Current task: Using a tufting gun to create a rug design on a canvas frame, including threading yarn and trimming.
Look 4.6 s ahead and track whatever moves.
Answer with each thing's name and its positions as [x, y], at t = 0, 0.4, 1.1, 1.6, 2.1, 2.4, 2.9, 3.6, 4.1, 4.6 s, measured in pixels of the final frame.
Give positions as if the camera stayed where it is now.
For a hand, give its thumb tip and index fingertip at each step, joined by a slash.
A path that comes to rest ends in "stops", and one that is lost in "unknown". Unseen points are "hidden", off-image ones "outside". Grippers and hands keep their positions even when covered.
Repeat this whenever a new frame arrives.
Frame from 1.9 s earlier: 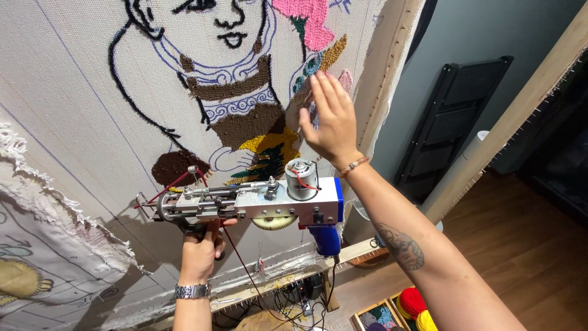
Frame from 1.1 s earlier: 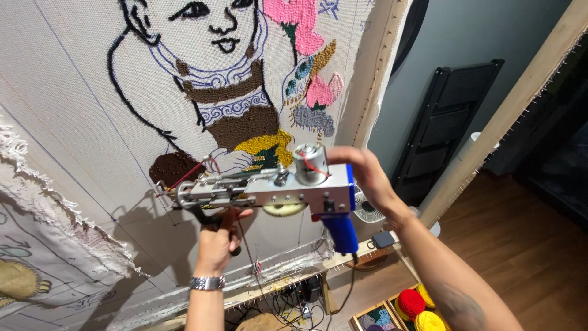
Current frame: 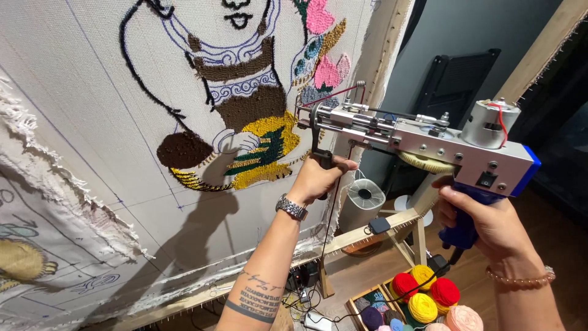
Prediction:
silver and blue tufting gun: [427, 147] [433, 120] [408, 100] [373, 104] [370, 99] [373, 92] [378, 89] [409, 97] [471, 100] [478, 111]
left hand: [348, 164]/[356, 166] [355, 128]/[361, 123] [352, 106]/[351, 110] [339, 103]/[336, 101] [326, 100]/[322, 97] [325, 99]/[322, 97] [332, 95]/[329, 91] [350, 103]/[362, 104] [397, 106]/[395, 100] [328, 53]/[327, 46]
right hand: [443, 192]/[446, 195] [438, 170]/[434, 171] [404, 148]/[404, 146] [359, 145]/[356, 148] [345, 145]/[342, 142] [348, 139]/[344, 137] [354, 140]/[351, 134] [403, 152]/[393, 140] [475, 160]/[455, 145] [481, 164]/[493, 181]

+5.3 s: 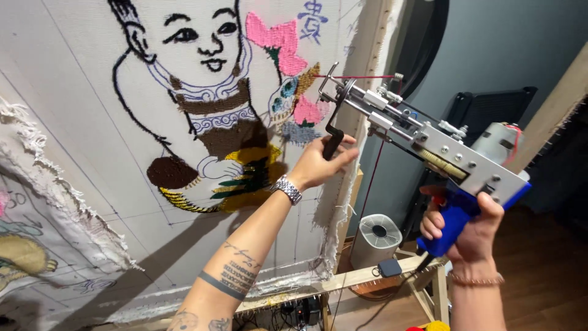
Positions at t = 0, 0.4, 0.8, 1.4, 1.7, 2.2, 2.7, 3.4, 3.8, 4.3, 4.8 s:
silver and blue tufting gun: [443, 152] [466, 99] [441, 87] [420, 100] [399, 106] [381, 113] stops
small metal scissors: hidden hidden hidden hidden hidden hidden [209, 284] [198, 314] [169, 277] [187, 177] [289, 116]
left hand: [357, 152]/[357, 145] [402, 87]/[386, 93] [419, 59]/[406, 59] [425, 71]/[405, 75] [415, 85]/[404, 94] [292, 201]/[294, 206] [183, 287]/[184, 285] [154, 311]/[156, 311] [159, 280]/[157, 267] [173, 173]/[176, 164] [262, 108]/[261, 101]
right hand: [483, 196]/[425, 190] [519, 139]/[458, 148] [474, 124]/[435, 134] [442, 132]/[407, 143] [395, 146]/[375, 150] [385, 167]/[398, 162] [239, 276]/[241, 271] [212, 309]/[212, 305] [171, 292]/[173, 290] [192, 189]/[196, 194] [291, 108]/[293, 105]

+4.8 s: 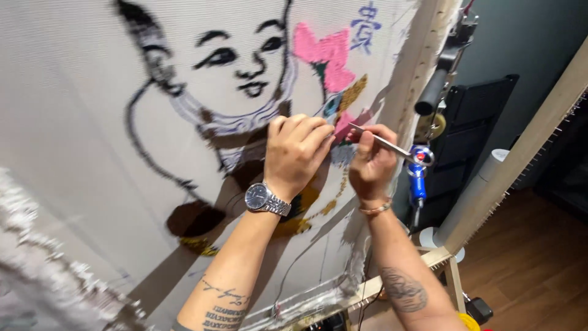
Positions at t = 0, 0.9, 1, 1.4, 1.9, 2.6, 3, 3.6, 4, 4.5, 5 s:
small metal scissors: [393, 147] [379, 118] [382, 119] [370, 117] [371, 116] [375, 112] [375, 114] [372, 115] [375, 114] stops
left hand: [333, 136]/[333, 128] [336, 101]/[334, 85] [336, 100]/[333, 86] stops
right hand: [369, 132]/[365, 127] [352, 107]/[349, 104] [356, 109]/[352, 106] [345, 104]/[344, 103] [346, 103]/[344, 102] [349, 100]/[347, 100] [351, 101]/[348, 101] [347, 102]/[344, 102] [349, 103]/[345, 103] stops

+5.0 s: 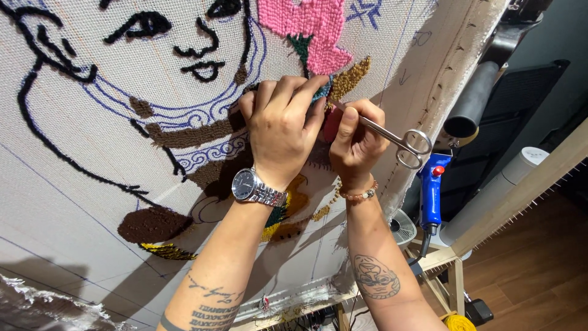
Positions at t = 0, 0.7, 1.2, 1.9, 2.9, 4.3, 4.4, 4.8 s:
small metal scissors: [388, 134] [379, 130] [382, 129] [382, 130] [380, 132] [394, 176] [378, 189] [287, 251]
left hand: [325, 96]/[325, 75] [322, 97]/[325, 75] [322, 97]/[326, 74] [322, 100]/[324, 74] [320, 102]/[322, 75] [341, 131]/[321, 87] [325, 158]/[310, 122] [235, 260]/[232, 254]
right hand: [351, 108]/[348, 106] [346, 103]/[340, 101] [347, 105]/[341, 102] [348, 105]/[345, 101] [346, 104]/[342, 102] [371, 170]/[350, 168] [364, 183]/[345, 182] [288, 260]/[286, 265]

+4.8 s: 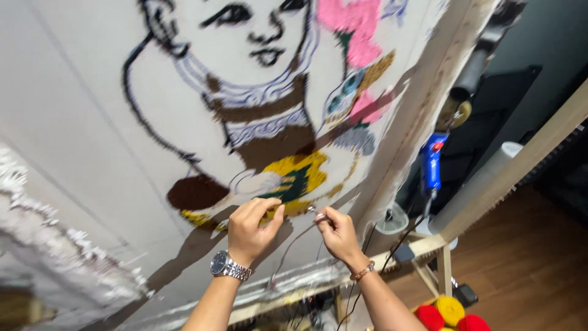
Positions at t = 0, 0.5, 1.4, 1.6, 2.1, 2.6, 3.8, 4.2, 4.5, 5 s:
silver and blue tufting gun: [455, 106] [455, 106] [455, 106] [455, 106] [455, 106] [476, 106] [580, 81] outside outside outside
small metal scissors: [316, 212] [254, 307] [224, 314] hidden hidden hidden hidden hidden hidden hidden
left hand: [285, 208]/[283, 203] [193, 324]/[192, 320] outside [204, 329]/[206, 322] [383, 226]/[374, 225] outside outside outside outside unknown
right hand: [317, 219]/[315, 223] [263, 313]/[265, 307] [228, 320]/[233, 317] [245, 300]/[247, 296] [457, 198]/[469, 199] [473, 174]/[475, 177] [553, 160]/[559, 168] outside outside outside

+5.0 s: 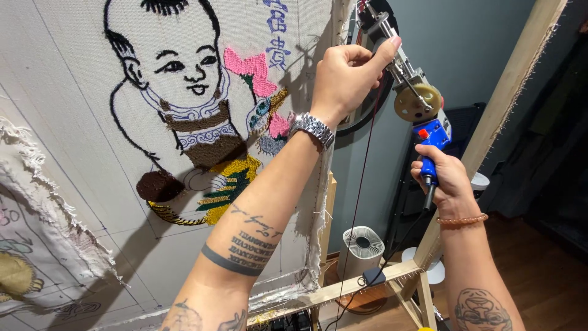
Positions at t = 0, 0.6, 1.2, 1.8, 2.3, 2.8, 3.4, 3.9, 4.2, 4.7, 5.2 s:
silver and blue tufting gun: [415, 94] [412, 141] [294, 222] [208, 262] [202, 275] [232, 259] [247, 216] [251, 214] [251, 217] [251, 215] [251, 208]
left hand: [399, 42]/[371, 84] [319, 182]/[321, 172] [243, 250]/[235, 241] [161, 295]/[167, 287] [173, 290]/[174, 287] [200, 268]/[194, 279] [214, 255]/[216, 269] [215, 247]/[213, 250] [220, 245]/[215, 242] [219, 239]/[216, 236] [221, 231]/[219, 227]
right hand: [415, 145]/[429, 152] [406, 192]/[418, 184] [324, 240]/[315, 245] [248, 270]/[251, 271] [231, 303]/[231, 303] [261, 282]/[268, 284] [264, 141]/[265, 115] [249, 126]/[256, 99] [243, 128]/[245, 105] [240, 130]/[242, 109] [254, 143]/[257, 120]

